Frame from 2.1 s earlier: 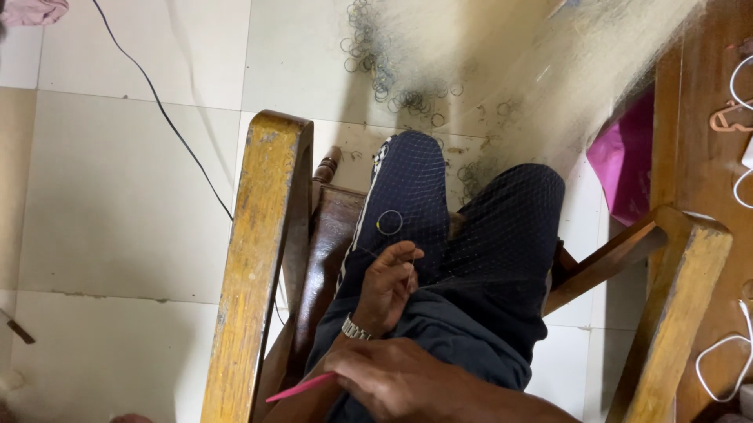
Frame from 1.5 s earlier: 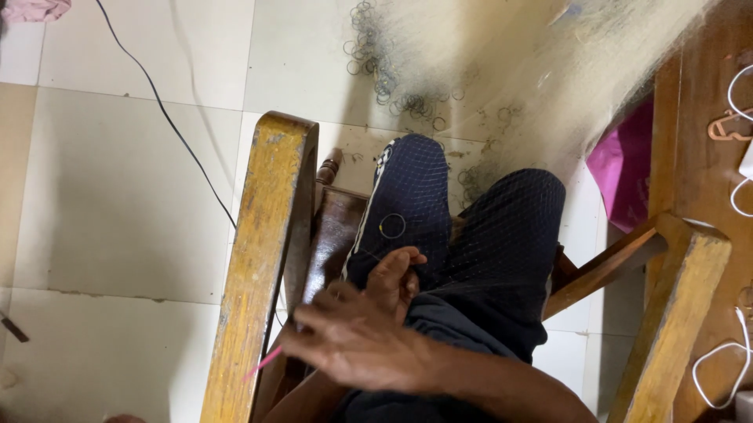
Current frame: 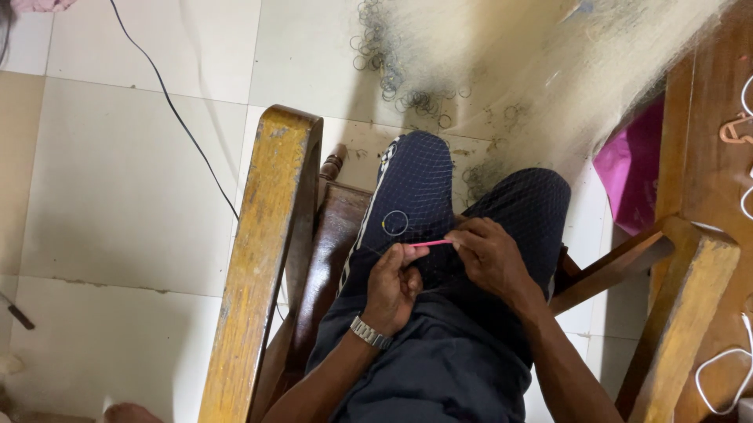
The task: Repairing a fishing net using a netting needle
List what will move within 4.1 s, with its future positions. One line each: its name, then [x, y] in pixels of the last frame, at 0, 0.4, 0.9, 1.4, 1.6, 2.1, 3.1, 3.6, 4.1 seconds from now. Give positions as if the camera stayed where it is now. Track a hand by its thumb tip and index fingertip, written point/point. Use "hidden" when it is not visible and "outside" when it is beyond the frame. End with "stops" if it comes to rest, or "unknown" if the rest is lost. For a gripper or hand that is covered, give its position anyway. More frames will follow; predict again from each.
pink netting needle: [440, 242] [425, 243] [431, 243] [432, 242] [426, 246] [407, 241] [383, 257] [307, 345] [279, 412]
left hand: [398, 245]/[413, 250] [399, 245]/[413, 251] [402, 246]/[411, 251] [414, 248]/[412, 256] [407, 250]/[407, 256] [404, 243]/[410, 252] [413, 256]/[414, 259] [401, 250]/[414, 253] [402, 249]/[412, 257]
right hand: [452, 240]/[445, 237] [436, 239]/[426, 228] [441, 234]/[434, 225] [417, 236]/[404, 225] [400, 243]/[391, 230] [409, 243]/[406, 240] [391, 255]/[376, 254] [335, 325]/[316, 328] [314, 387]/[287, 386]

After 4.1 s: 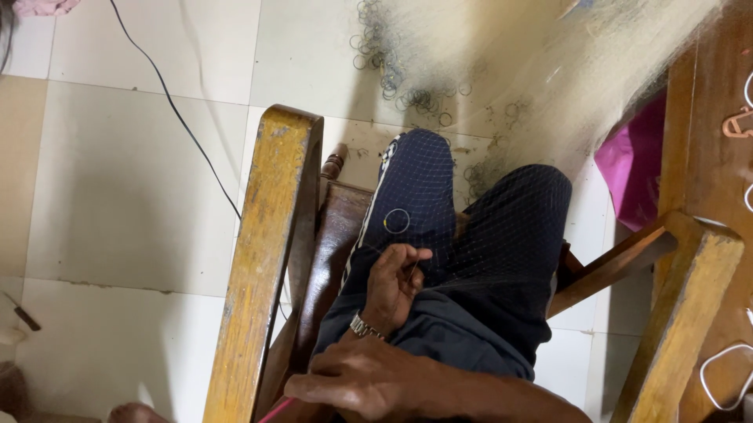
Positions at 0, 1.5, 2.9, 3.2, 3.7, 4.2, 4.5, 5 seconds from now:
pink netting needle: [280, 408] [563, 207] [349, 422] [338, 405] [332, 410] [351, 395] [348, 396] [355, 386]
left hand: [403, 246]/[412, 254] [423, 270]/[414, 262] [412, 259]/[412, 258] [417, 265]/[412, 259] [417, 264]/[407, 257] [417, 262]/[404, 256] stops
right hand: [315, 383]/[288, 382] [559, 216]/[556, 201] [374, 405]/[356, 400] [362, 396]/[344, 388] [357, 400]/[339, 394] [372, 393]/[357, 378] [370, 387]/[353, 384] [372, 384]/[362, 374]

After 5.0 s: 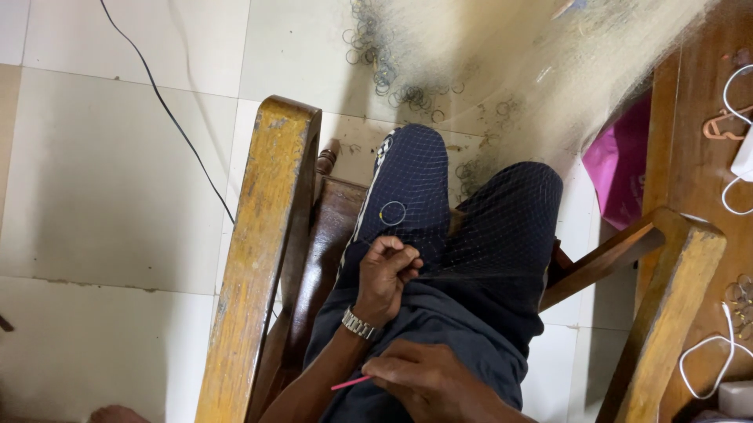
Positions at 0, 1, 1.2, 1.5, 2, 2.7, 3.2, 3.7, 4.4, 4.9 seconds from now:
pink netting needle: [359, 381] [445, 263] [440, 263] [434, 258] [401, 231] [334, 122] [289, 122] [231, 266] [242, 339] [238, 334]
fine pale fishing net: [537, 96] [535, 96] [537, 97] [533, 95] [536, 95] [527, 94] [521, 92] [531, 96] stops
right hand: [375, 378]/[365, 369] [457, 272]/[450, 258] [449, 269]/[442, 258] [446, 265]/[439, 256] [410, 242]/[410, 233] [347, 134]/[344, 132] [308, 136]/[303, 134] [259, 265]/[242, 264] [258, 338]/[258, 333] [253, 336]/[256, 329]

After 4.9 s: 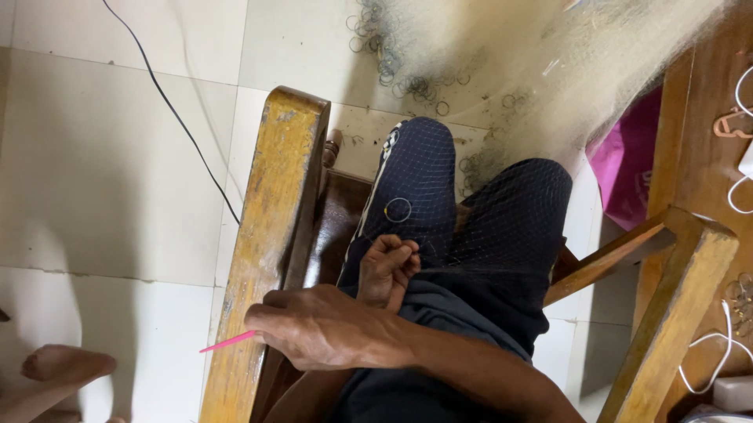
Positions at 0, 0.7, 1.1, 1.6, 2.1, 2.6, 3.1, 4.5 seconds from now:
pink netting needle: [244, 336] [250, 340] [247, 331] [234, 292] [225, 317] [222, 315] [221, 316] [442, 244]
right hand: [259, 338]/[262, 330] [268, 337]/[267, 333] [267, 322]/[269, 321] [256, 285]/[248, 288] [260, 303]/[255, 312] [261, 302]/[252, 309] [265, 303]/[250, 308] [459, 250]/[446, 238]

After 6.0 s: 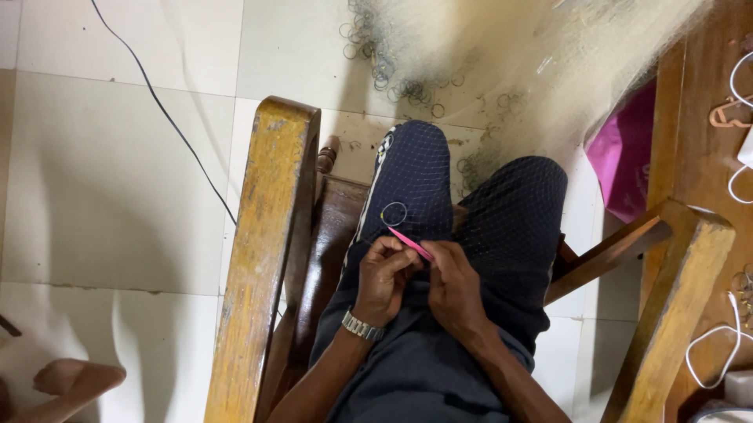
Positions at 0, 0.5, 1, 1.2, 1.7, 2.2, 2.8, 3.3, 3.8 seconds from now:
pink netting needle: [416, 248] [383, 224] [373, 247] [434, 223] [446, 184] [409, 265] [428, 267] [446, 266] [433, 227]
right hand: [435, 258]/[423, 242] [392, 224]/[385, 226] [388, 243]/[368, 234] [414, 227]/[399, 225] [441, 184]/[438, 182] [420, 200]/[413, 202] [431, 262]/[438, 262] [440, 262]/[444, 256] [427, 225]/[418, 221]

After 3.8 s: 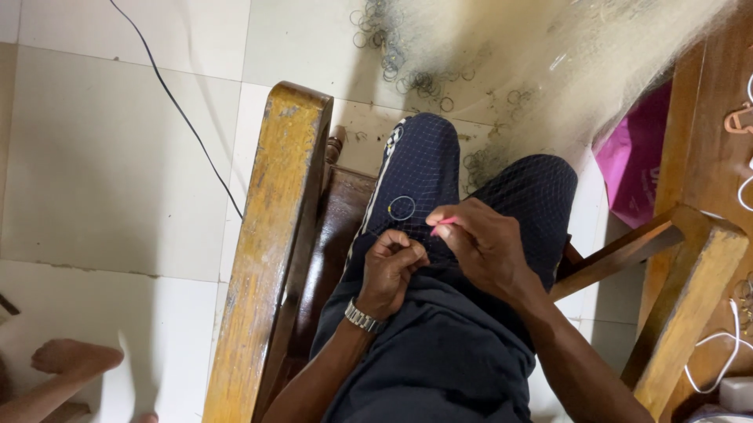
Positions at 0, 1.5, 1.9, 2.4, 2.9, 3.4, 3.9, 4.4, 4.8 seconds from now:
pink netting needle: [446, 223] [476, 186] [447, 216] [431, 243] [391, 265] [276, 364] [249, 376] [238, 316] [242, 300]
left hand: [422, 251]/[407, 245] [423, 251]/[407, 245] [421, 251]/[406, 246] [421, 252]/[406, 245] [418, 255]/[405, 247] [418, 253]/[405, 252] [414, 258]/[401, 256] [409, 262]/[400, 253] [414, 257]/[402, 251]
right hand: [440, 222]/[431, 217] [472, 167]/[463, 161] [456, 206]/[447, 209] [445, 237]/[434, 241] [394, 273]/[388, 267] [302, 339]/[284, 347] [272, 368]/[262, 357] [259, 314]/[245, 300] [278, 294]/[269, 295]

